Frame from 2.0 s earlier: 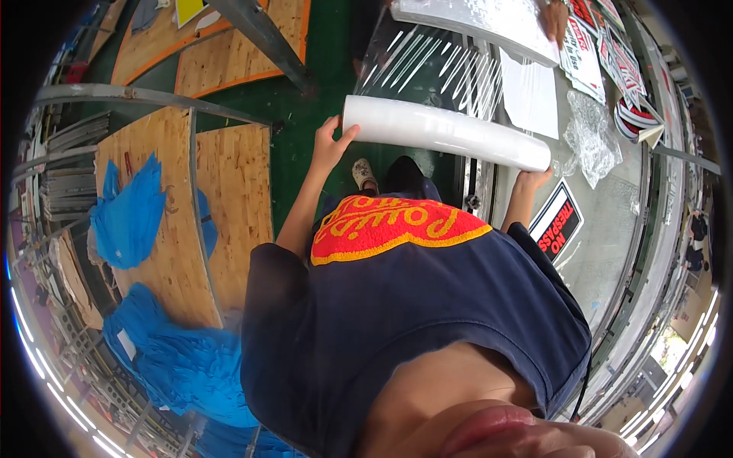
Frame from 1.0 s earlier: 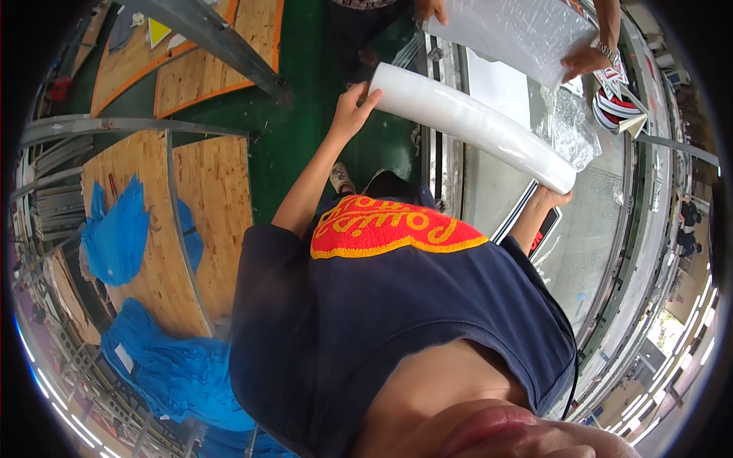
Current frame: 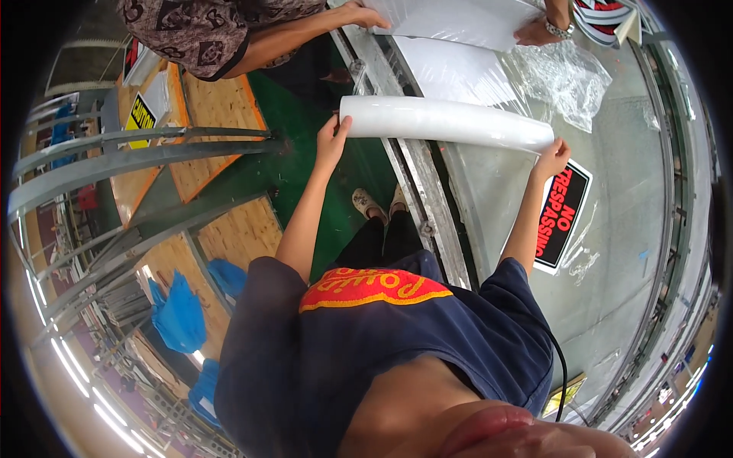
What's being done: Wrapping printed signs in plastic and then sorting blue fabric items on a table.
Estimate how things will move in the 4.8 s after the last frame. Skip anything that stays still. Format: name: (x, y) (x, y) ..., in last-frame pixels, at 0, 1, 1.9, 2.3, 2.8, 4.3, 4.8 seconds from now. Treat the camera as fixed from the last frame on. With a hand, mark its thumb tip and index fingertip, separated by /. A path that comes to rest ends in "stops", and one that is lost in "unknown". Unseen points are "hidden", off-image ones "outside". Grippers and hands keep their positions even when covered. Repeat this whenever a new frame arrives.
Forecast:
plastic-wrapped stack of signs: (452, 18) (452, 18) (461, 2) (462, 9) (447, 3) (437, 14) (450, 17)
left hand: (349, 120)/(351, 119) (425, 126)/(414, 96) (422, 124)/(413, 97) (424, 126)/(416, 99) (431, 127)/(420, 101) stops
right hand: (559, 140)/(558, 141) (502, 101)/(507, 107) (520, 5)/outside (520, 6)/outside outside outside (553, 2)/(541, 4)

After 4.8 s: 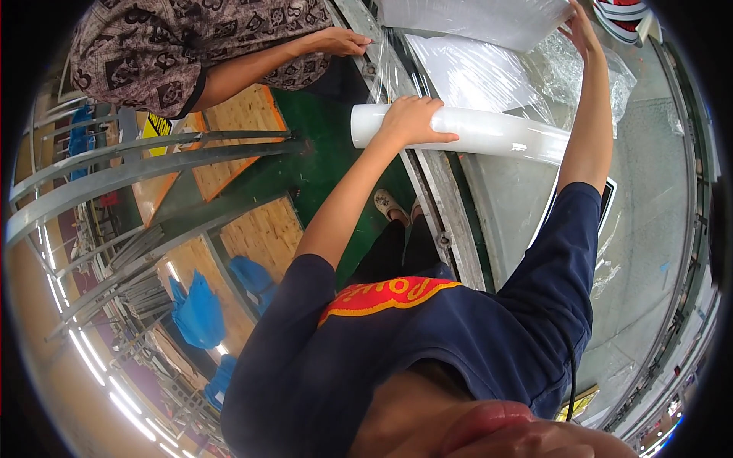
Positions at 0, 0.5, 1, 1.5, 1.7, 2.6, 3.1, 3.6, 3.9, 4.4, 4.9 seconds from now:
plastic-wrapped stack of signs: (472, 18) (474, 21) (477, 20) (489, 4) (486, 5) (483, 18) (467, 16) (477, 19) (473, 18) stops
right hand: (578, 1)/(566, 2) (579, 2)/(570, 2) (582, 6)/(573, 7) (584, 12)/(569, 11) (587, 16)/(571, 14) (591, 20)/(576, 16) (576, 12)/(561, 10) (580, 14)/(571, 14) (569, 5)/(562, 5) (578, 6)/(563, 2) (575, 6)/(560, 4)

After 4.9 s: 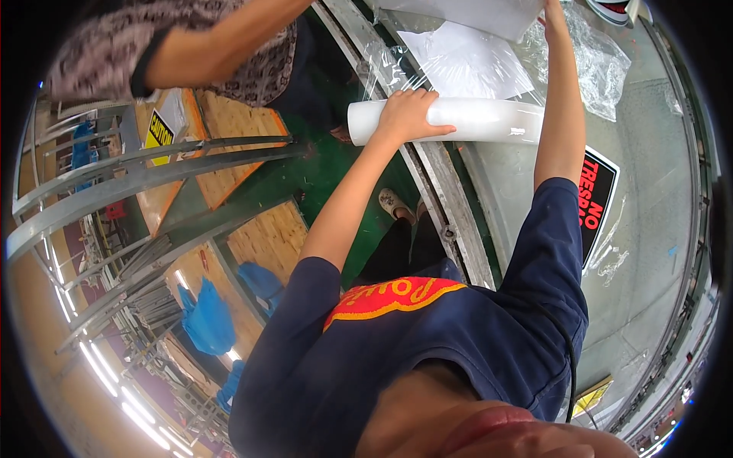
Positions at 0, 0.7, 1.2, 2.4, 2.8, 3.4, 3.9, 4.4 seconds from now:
roll of clear plastic wrap: (462, 119) (463, 115) (472, 111) (467, 109) (472, 116) (477, 147) (472, 151) (469, 149)
plastic-wrapped stack of signs: (460, 13) (482, 19) (510, 29) hidden hidden hidden hidden hidden
left hand: (455, 131)/(438, 98) (454, 128)/(438, 97) (457, 124)/(439, 94) (459, 133)/(436, 94) (461, 145)/(442, 101) (391, 125)/(379, 111) (369, 127)/(377, 129) (362, 130)/(368, 132)
right hand: outside (560, 18)/(555, 13) (557, 63)/(546, 57) (510, 67)/(517, 76) (520, 77)/(524, 86) (533, 143)/(533, 131) (535, 150)/(537, 134) (563, 102)/(573, 101)

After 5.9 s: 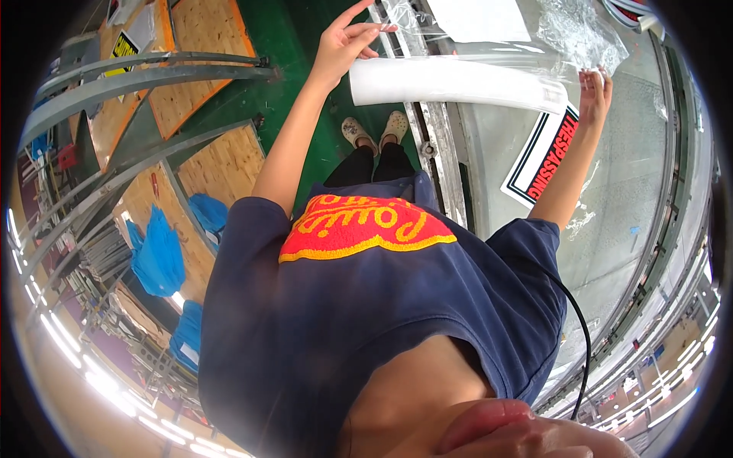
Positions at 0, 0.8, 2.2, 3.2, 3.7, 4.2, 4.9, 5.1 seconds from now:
roll of clear plastic wrap: (458, 80) (455, 107) (464, 127) (474, 124) (466, 119) (461, 119) (469, 125) (474, 130)
left hand: (379, 28)/outside (354, 32)/(349, 15) outside (422, 148)/(451, 141) (426, 145)/(454, 139) (428, 141)/(451, 138) (438, 149)/(449, 142) (443, 157)/(450, 151)
right hand: (597, 78)/(599, 70) (582, 64)/(584, 56) (582, 113)/(584, 104) (584, 111)/(595, 100) outside outside (464, 58)/(465, 55) (470, 84)/(473, 82)

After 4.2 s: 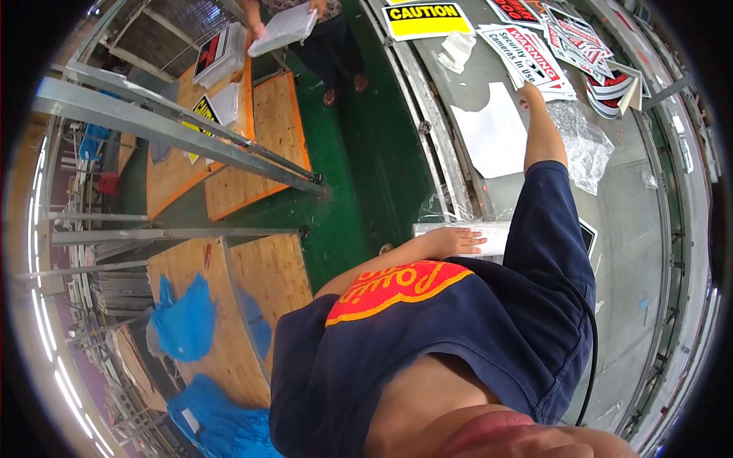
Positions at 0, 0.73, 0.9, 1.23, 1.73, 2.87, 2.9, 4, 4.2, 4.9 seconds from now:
roll of clear plastic wrap: (488, 238) (494, 242) (498, 247) (497, 247) (499, 245) (493, 235) (492, 233) (497, 238) (502, 243) (495, 232)
left hand: (463, 255)/(481, 252) (471, 260)/(479, 254) (474, 267)/(480, 261) (474, 268)/(481, 263) (472, 268)/(479, 265) (493, 218)/(493, 199) (491, 217)/(489, 199) (466, 253)/(460, 244) (467, 271)/(465, 261) (459, 162)/(460, 146)
right hand: (524, 93)/(527, 84) (492, 185)/(492, 183) (496, 206)/(498, 205) (491, 224)/(495, 226) (498, 221)/(504, 220) (516, 221)/(518, 219) (516, 221)/(517, 218) (553, 244)/(553, 233) (573, 236)/(573, 233) (586, 195)/(587, 191)

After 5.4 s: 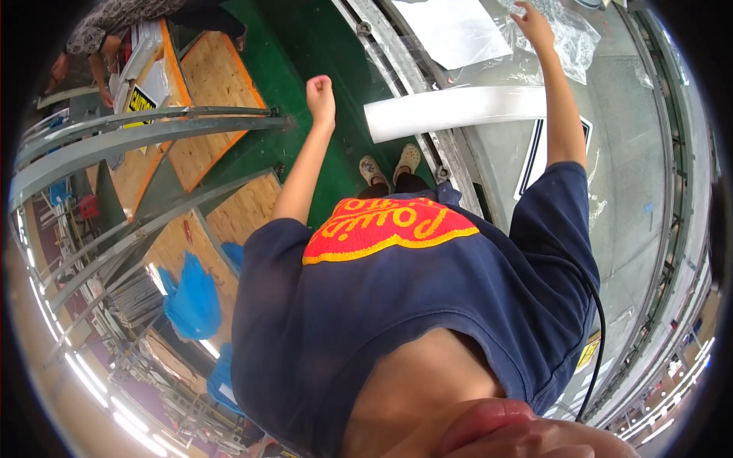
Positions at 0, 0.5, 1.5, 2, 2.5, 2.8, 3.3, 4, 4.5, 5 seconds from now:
roll of clear plastic wrap: (460, 106) (453, 99) (471, 143) (474, 143) (488, 117) (489, 109) (504, 84) hidden hidden hidden
left hand: (331, 78)/(330, 79) (367, 127)/(363, 123) (393, 168)/(388, 159) (387, 156)/(380, 145) (168, 437)/(90, 429) outside outside outside (55, 149)/(134, 11) (359, 176)/(355, 182)
right hand: (516, 23)/(522, 14) (539, 94)/(552, 91) (421, 150)/(420, 125) (402, 148)/(403, 130) (428, 107)/(431, 104) (432, 76)/(434, 72) (416, 44)/(420, 39) (395, 24)/(393, 20) (388, 32)/(384, 29) (359, 47)/(354, 46)

